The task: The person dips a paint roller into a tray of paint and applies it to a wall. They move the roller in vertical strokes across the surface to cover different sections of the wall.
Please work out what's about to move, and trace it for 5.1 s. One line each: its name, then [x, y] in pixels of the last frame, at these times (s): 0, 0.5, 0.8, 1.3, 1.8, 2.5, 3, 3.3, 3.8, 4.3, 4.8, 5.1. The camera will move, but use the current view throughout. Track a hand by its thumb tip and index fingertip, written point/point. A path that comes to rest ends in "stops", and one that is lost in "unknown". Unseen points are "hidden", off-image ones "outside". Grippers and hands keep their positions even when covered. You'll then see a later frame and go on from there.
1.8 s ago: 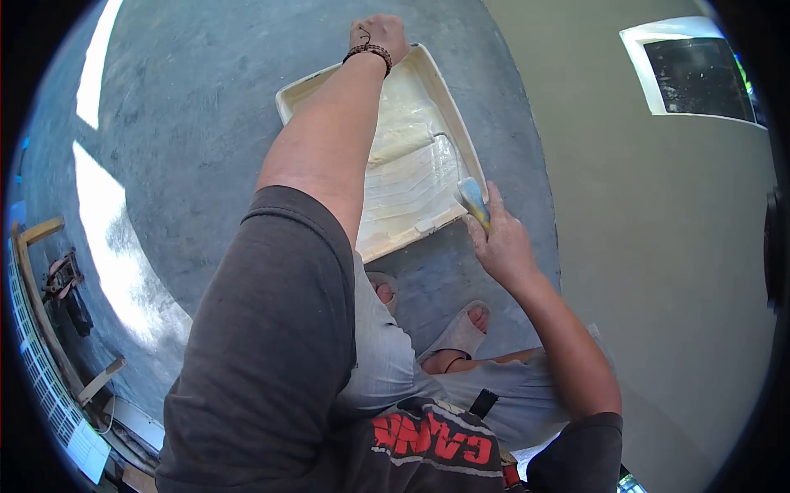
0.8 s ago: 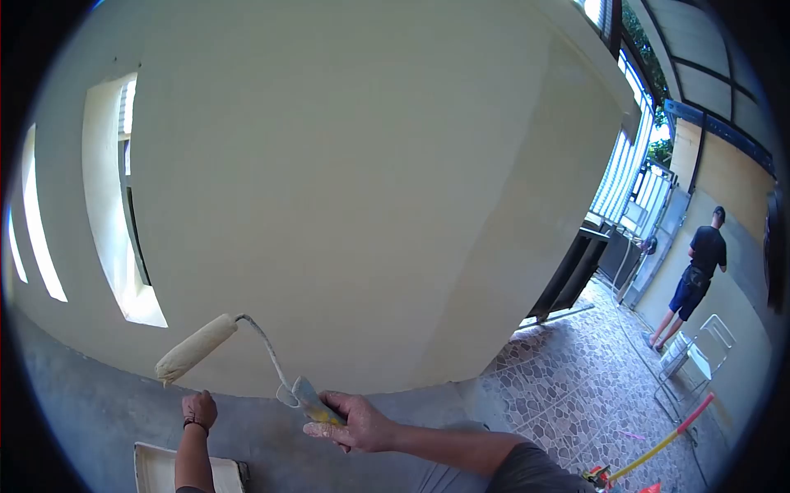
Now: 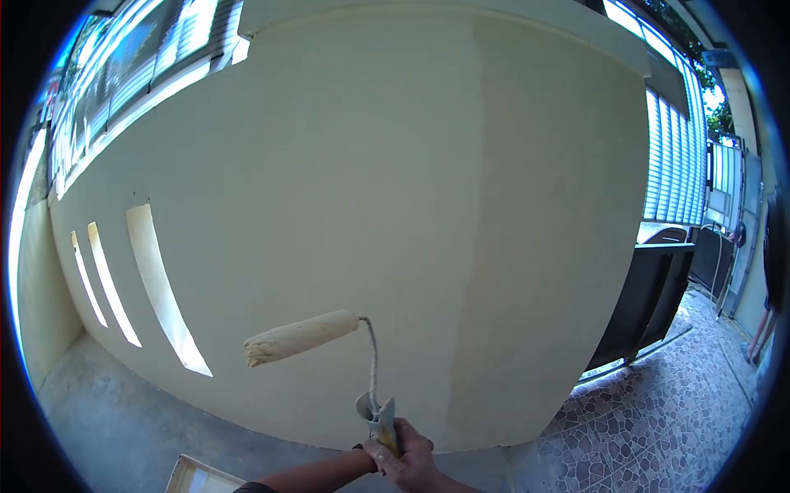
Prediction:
paint roller with blue-yellow handle: [373, 360] [509, 131] [515, 56] [524, 53] [493, 45] [485, 44] [486, 74] [484, 43] [499, 48] [498, 42] [512, 115] [490, 45]
left hand: [429, 470]/[429, 451] outside/[415, 477] [405, 475]/[407, 455] [416, 476]/[417, 460] [410, 486]/[414, 470] stops
right hand: [376, 444]/[381, 422] [490, 238]/[501, 222] [512, 137]/[542, 116] [525, 121]/[555, 96] [498, 106]/[522, 79] [490, 98]/[513, 73] [487, 145]/[510, 110] [492, 101]/[513, 69] [505, 106]/[524, 79] [511, 100]/[527, 68] [517, 196]/[537, 157] [503, 109]/[518, 75]

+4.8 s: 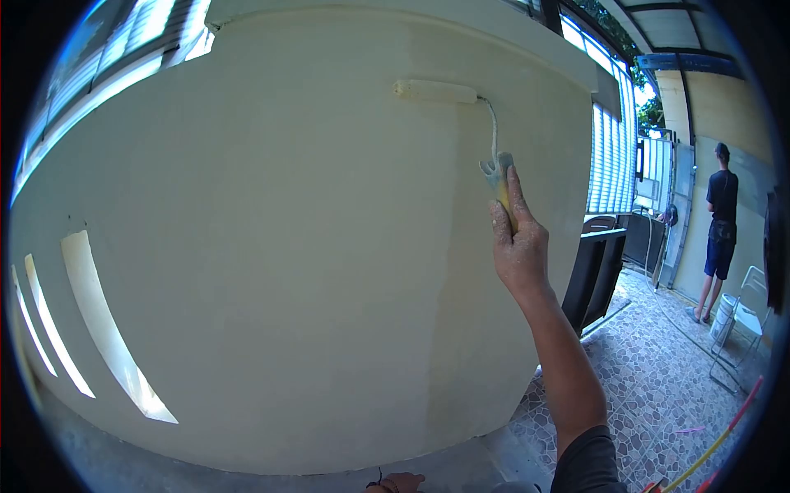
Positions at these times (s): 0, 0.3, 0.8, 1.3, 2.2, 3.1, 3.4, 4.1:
paint roller with blue-yellow handle: [494, 133] [485, 67] [480, 140] [458, 62] [396, 49] [364, 91] [339, 46] [349, 44]
right hand: [498, 208]/[515, 172] [491, 129]/[504, 98] [476, 219]/[496, 180] [460, 119]/[479, 86] [404, 114]/[426, 79] [376, 170]/[393, 123] [351, 110]/[376, 67] [358, 105]/[385, 68]

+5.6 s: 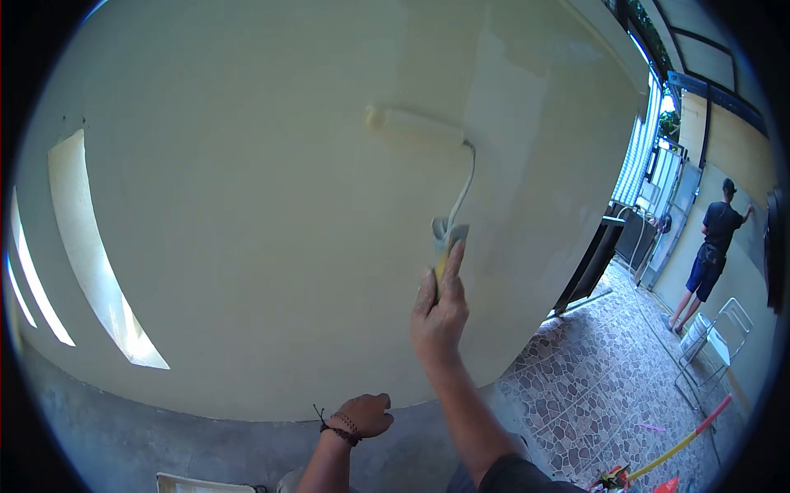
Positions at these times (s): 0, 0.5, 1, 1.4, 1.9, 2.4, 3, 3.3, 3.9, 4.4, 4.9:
paint roller with blue-yellow handle: [465, 189] [474, 182] [427, 293] [452, 228] [445, 249] [417, 334] [413, 347] [396, 395] [390, 401] [387, 403] [388, 431]
left hand: [388, 416]/[385, 405] [365, 402]/[361, 394] [356, 397]/[350, 391] [349, 391]/[343, 385] [358, 392]/[352, 389] [358, 401]/[355, 400] [346, 410]/[341, 410] [352, 410]/[345, 409] [362, 429]/[354, 430] [342, 453]/[332, 454] [349, 447]/[337, 449]
right hand: [429, 276]/[462, 245] [463, 252]/[435, 262] [416, 341]/[399, 355] [439, 285]/[419, 305] [426, 306]/[414, 323] [407, 376]/[394, 386] [403, 388]/[393, 398] [395, 422]/[391, 433] [389, 431]/[391, 443] [389, 433]/[391, 447] [394, 447]/[398, 466]

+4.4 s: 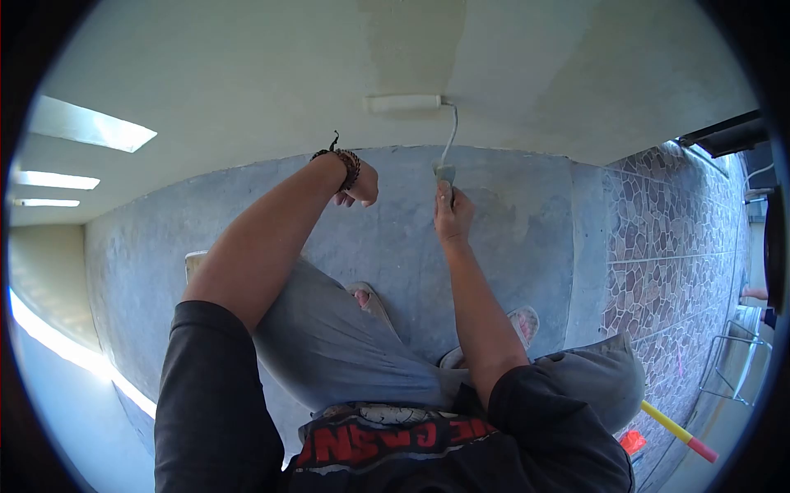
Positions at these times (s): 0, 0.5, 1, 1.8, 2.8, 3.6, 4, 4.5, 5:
paint roller with blue-yellow handle: [451, 136] [443, 179] [449, 167] [445, 160] [456, 169] [480, 163] [487, 161] [515, 167] [522, 161]
left hand: [363, 203]/[352, 203] [374, 196]/[361, 196] [365, 192]/[351, 194] [373, 191]/[361, 191] [377, 189]/[365, 190] [374, 188]/[365, 187] [377, 184]/[369, 183] [376, 184]/[364, 187] [383, 179]/[372, 182]
right hand: [442, 182]/[442, 204] [445, 206]/[442, 237] [448, 184]/[450, 213] [442, 172]/[444, 195] [465, 181]/[465, 193] [484, 168]/[486, 174] [494, 168]/[496, 175] [522, 174]/[523, 182] [532, 162]/[528, 171]

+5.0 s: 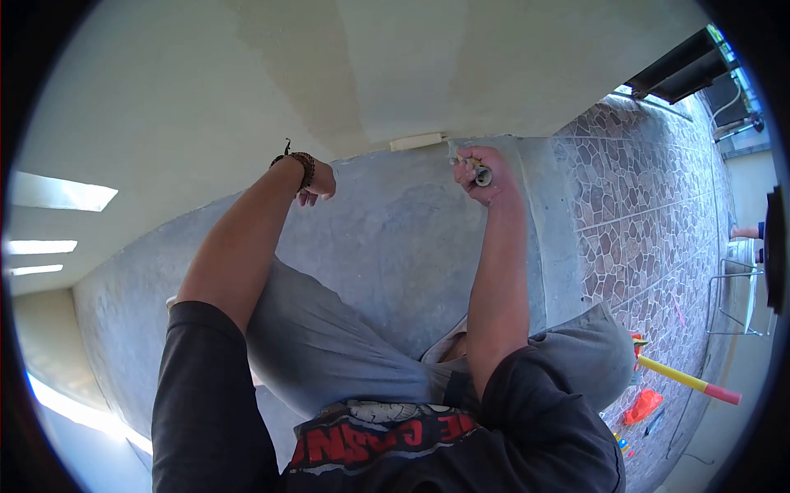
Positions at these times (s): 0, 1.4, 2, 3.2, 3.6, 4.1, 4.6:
paint roller with blue-yellow handle: [451, 148] [538, 133] [432, 160] [404, 159] [398, 152] [414, 117] [447, 145]
left hand: [320, 196]/[313, 200] [348, 192]/[341, 191] [304, 204]/[304, 207] [295, 203]/[295, 201] [304, 196]/[298, 199] [303, 196]/[299, 197] [297, 199]/[301, 199]
right hand: [460, 147]/[459, 157] [524, 208]/[511, 195] [428, 201]/[438, 204] [403, 178]/[409, 184] [404, 163]/[409, 170] [448, 155]/[449, 173] [458, 153]/[457, 162]

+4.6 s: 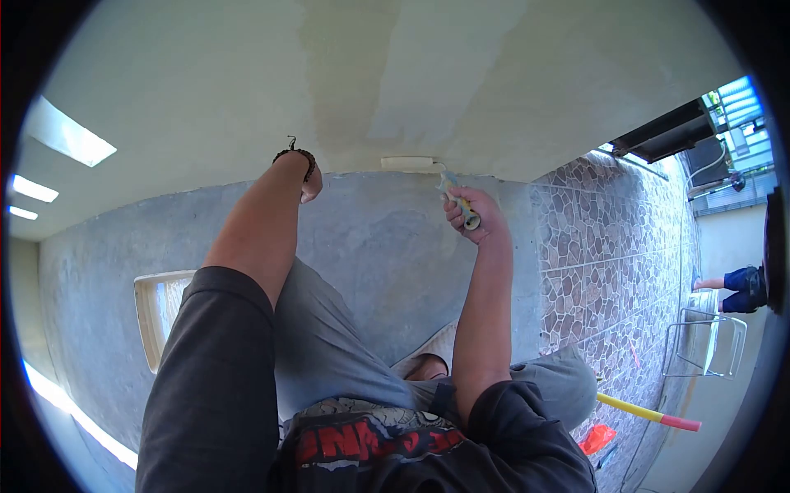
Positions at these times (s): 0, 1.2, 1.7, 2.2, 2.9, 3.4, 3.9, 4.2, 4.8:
paint roller with blue-yellow handle: [443, 176] [457, 178] [462, 172] [446, 178] [435, 167] [425, 174] [411, 175] [434, 107] [421, 138]
left hand: [296, 200]/[297, 202] [302, 206]/[292, 206] [325, 203]/[312, 205] [339, 196]/[329, 197] [357, 210]/[347, 208] [353, 216]/[343, 215] [346, 217]/[335, 220] [347, 217]/[338, 219] [340, 212]/[335, 210]
right hand: [451, 185]/[449, 194] [436, 213]/[440, 222] [447, 205]/[451, 211] [432, 216]/[436, 223] [418, 197]/[423, 204] [407, 211]/[413, 221] [399, 208]/[404, 218] [409, 150]/[414, 164] [391, 172]/[394, 185]

